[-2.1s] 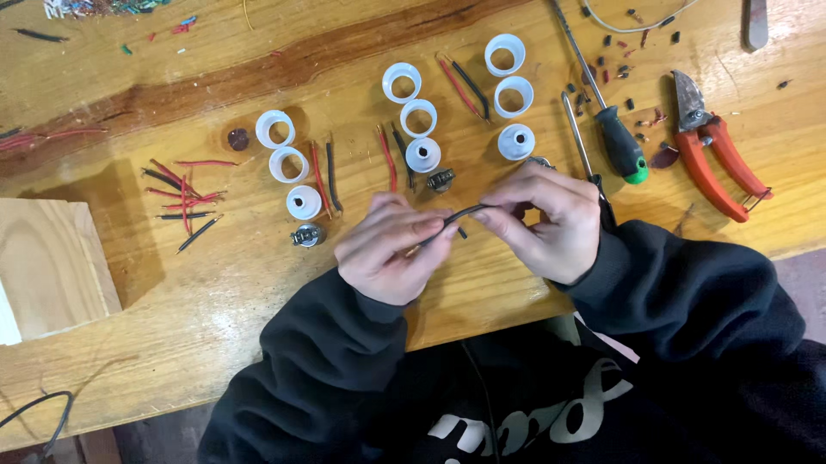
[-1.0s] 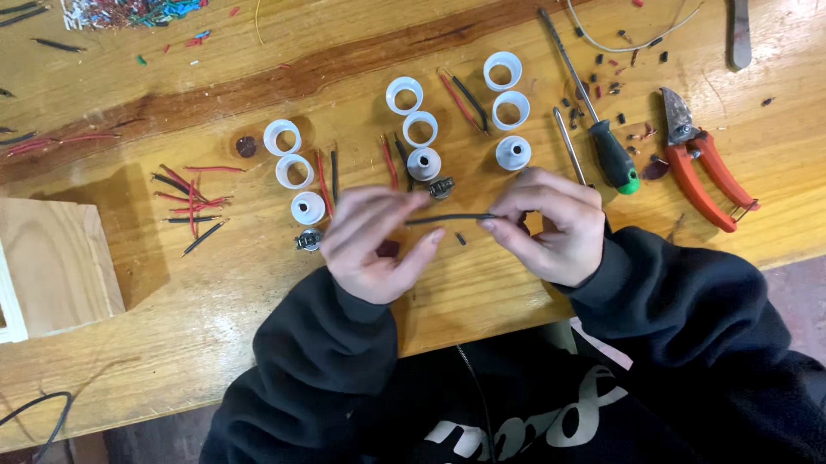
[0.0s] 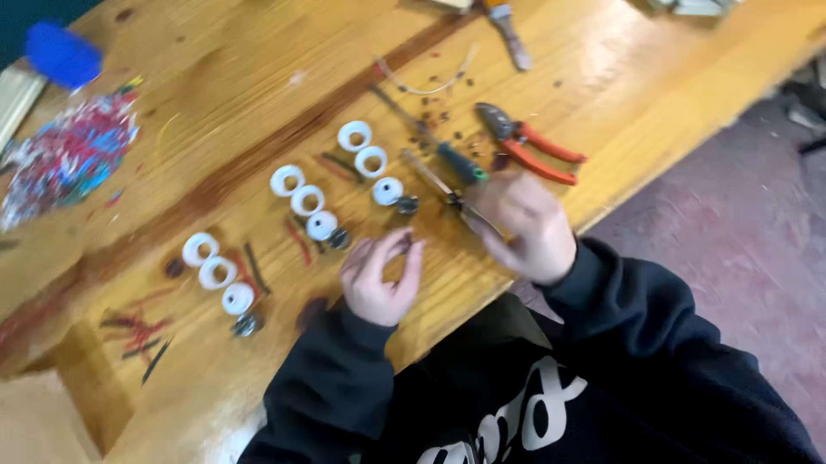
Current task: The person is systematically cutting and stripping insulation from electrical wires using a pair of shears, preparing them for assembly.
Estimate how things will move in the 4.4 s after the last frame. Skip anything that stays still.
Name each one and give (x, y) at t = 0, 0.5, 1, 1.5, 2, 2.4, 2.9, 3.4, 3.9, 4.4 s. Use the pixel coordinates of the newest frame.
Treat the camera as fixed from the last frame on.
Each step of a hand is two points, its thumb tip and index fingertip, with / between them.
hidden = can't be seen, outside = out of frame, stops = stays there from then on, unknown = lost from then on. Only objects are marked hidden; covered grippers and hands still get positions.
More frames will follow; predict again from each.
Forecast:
short black wire: (399, 245) (393, 256) (322, 258) (274, 272) (273, 286) (285, 285) (284, 289) (287, 288) stops
orange-handled shears: (519, 138) (517, 134) (395, 165) (331, 237) (349, 254) (350, 260) (348, 261) (342, 262) (346, 262) (351, 267)
left hand: (417, 244)/(411, 233) (405, 255)/(404, 246) (335, 255)/(332, 250) (294, 262)/(275, 253) (299, 268)/(279, 267) (304, 267)/(290, 267) (302, 266)/(292, 266) (300, 266)/(298, 264) (301, 269)/(301, 266) (297, 277)/(310, 275)
right hand: (470, 224)/(466, 211) (522, 165)/(531, 130) (416, 218)/(381, 142) (330, 258)/(296, 221) (339, 261)/(317, 245) (342, 264)/(321, 249) (346, 264)/(319, 253) (333, 268)/(313, 253) (342, 263)/(318, 254) (351, 262)/(318, 261)

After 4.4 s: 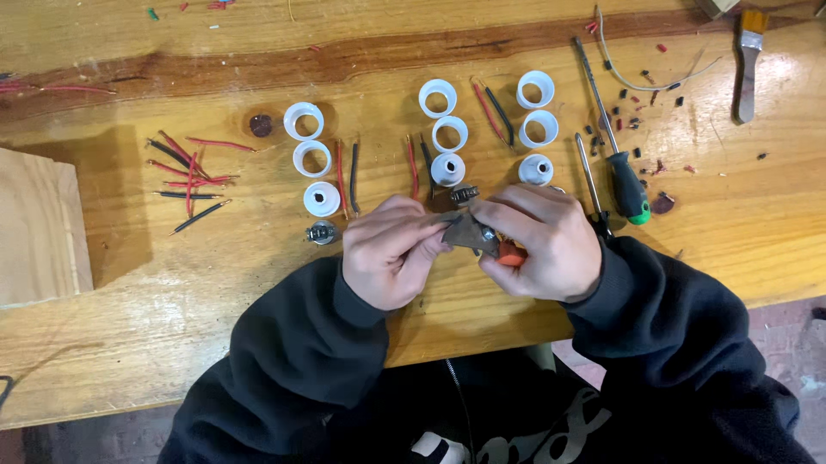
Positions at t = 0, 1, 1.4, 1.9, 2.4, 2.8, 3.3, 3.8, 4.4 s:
short black wire: (430, 231) (429, 222) (439, 231) (448, 243) (439, 228) (438, 225) (429, 226) (442, 250) (436, 225)
left hand: (446, 226)/(456, 229) (437, 220)/(449, 218) (445, 230)/(461, 232) (460, 250)/(463, 263) (442, 229)/(452, 231) (451, 229)/(461, 227) (441, 218)/(439, 220) (451, 234)/(468, 239) (443, 223)/(455, 225)
right hand: (497, 235)/(466, 216) (483, 220)/(474, 206) (486, 226)/(472, 214) (491, 236)/(474, 226) (488, 223)/(476, 211) (491, 223)/(471, 208) (482, 227)/(470, 211) (487, 232)/(470, 220) (496, 213)/(477, 205)

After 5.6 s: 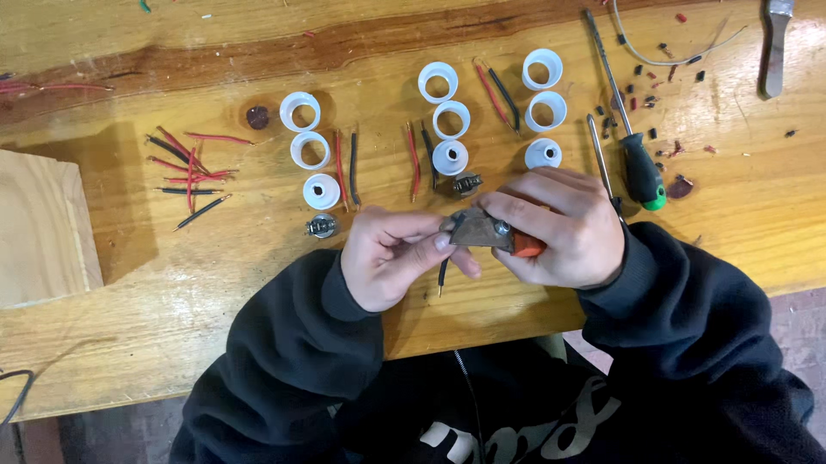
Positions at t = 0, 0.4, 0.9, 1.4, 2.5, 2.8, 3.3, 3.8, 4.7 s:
short black wire: (445, 255) (440, 221) (445, 234) (440, 243) (436, 221) (432, 221) (433, 223) (455, 242) (427, 196)
orange-handled shears: (511, 233) (506, 224) (509, 234) (509, 233) (507, 224) (506, 224) (508, 225) (530, 214) (519, 227)
left hand: (452, 242)/(472, 247) (446, 218)/(456, 216) (455, 246)/(464, 245) (448, 234)/(464, 234) (444, 218)/(457, 205) (444, 218)/(457, 200) (444, 226)/(453, 204) (460, 236)/(475, 206) (428, 197)/(446, 186)
right hand: (497, 217)/(478, 214) (499, 208)/(480, 202) (491, 223)/(477, 215) (492, 222)/(475, 212) (491, 216)/(475, 199) (490, 216)/(475, 197) (491, 220)/(474, 199) (513, 213)/(495, 192) (494, 246)/(492, 257)

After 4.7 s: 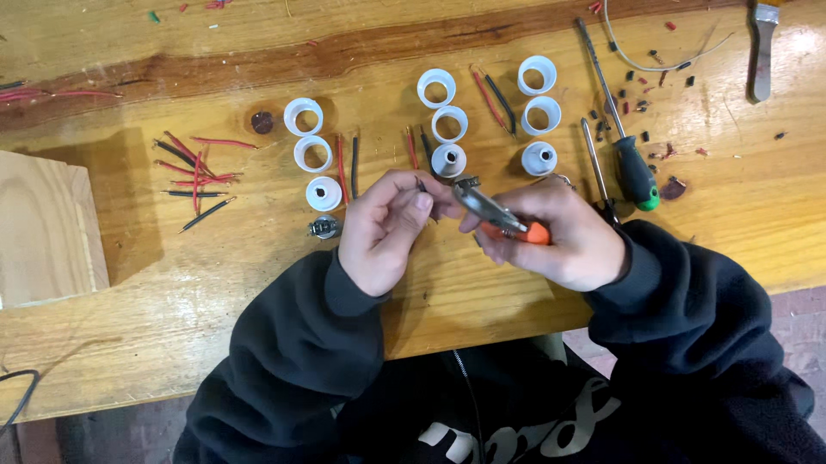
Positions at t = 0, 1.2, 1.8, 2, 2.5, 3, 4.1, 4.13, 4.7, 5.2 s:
short black wire: (426, 197) (467, 233) (471, 245) (466, 226) (484, 244) (483, 239) (431, 198) (432, 198) (498, 224) (503, 218)
orange-handled shears: (514, 226) (638, 158) (601, 168) (614, 180) (702, 166) (682, 166) hidden hidden (684, 167) (684, 167)
left hand: (427, 198)/(444, 188) (472, 242)/(485, 243) (493, 246)/(508, 255) (465, 227)/(480, 229) (491, 238)/(489, 221) (497, 238)/(493, 225) (442, 202)/(440, 194) (442, 202)/(442, 194) (518, 213)/(519, 204) (523, 213)/(526, 204)
right hand: (490, 245)/(489, 255) (624, 143)/(619, 123) (592, 179)/(571, 147) (618, 205)/(604, 136) (676, 188)/(732, 156) (659, 184)/(712, 156) (516, 88)/(487, 61) (525, 90)/(494, 59) (592, 113)/(585, 82) (585, 146)/(594, 126)

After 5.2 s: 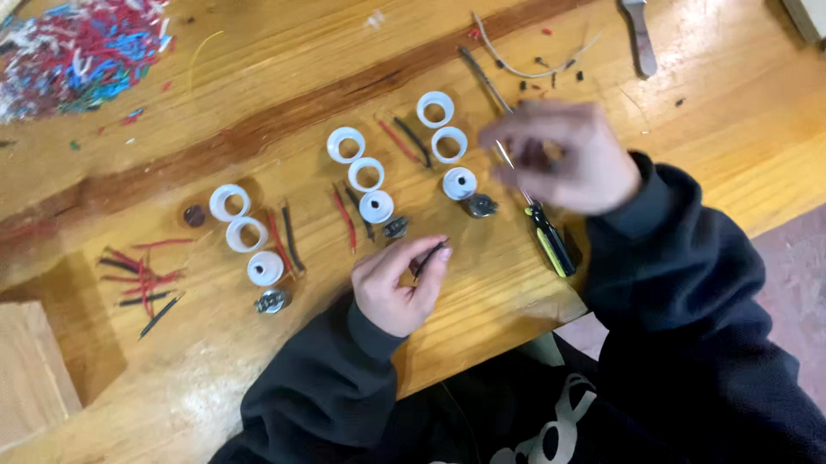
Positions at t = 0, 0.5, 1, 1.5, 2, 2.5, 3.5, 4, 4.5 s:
short black wire: (427, 258) (403, 270) (407, 266) (414, 269) (407, 267) stops
left hand: (444, 248)/(444, 239) (410, 277)/(415, 265) (412, 265)/(424, 265) (419, 270)/(427, 273) (411, 266)/(417, 258) (410, 267)/(419, 261) (409, 267)/(417, 258) (411, 265)/(421, 262) (408, 266)/(415, 260)
right hand: (486, 171)/(486, 153) (414, 268)/(404, 266) (418, 253)/(418, 260) (424, 258)/(424, 265) (427, 251)/(430, 263) stops

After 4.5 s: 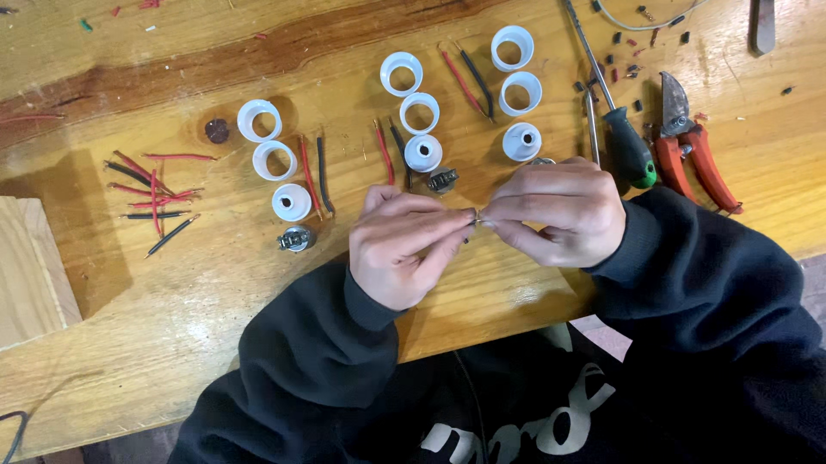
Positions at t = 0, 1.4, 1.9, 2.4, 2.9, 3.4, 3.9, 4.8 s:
left hand: (463, 225)/(474, 219) (455, 218)/(467, 206) (456, 216)/(465, 204) (454, 215)/(463, 203) (456, 217)/(464, 203) (457, 216)/(463, 202) (469, 227)/(478, 219) (463, 226)/(471, 222)
right hand: (488, 207)/(492, 226) (497, 200)/(496, 211) (496, 213)/(497, 218) (484, 208)/(487, 226) (498, 208)/(485, 215) (489, 206)/(480, 213) (481, 211)/(477, 217) (487, 213)/(487, 223)

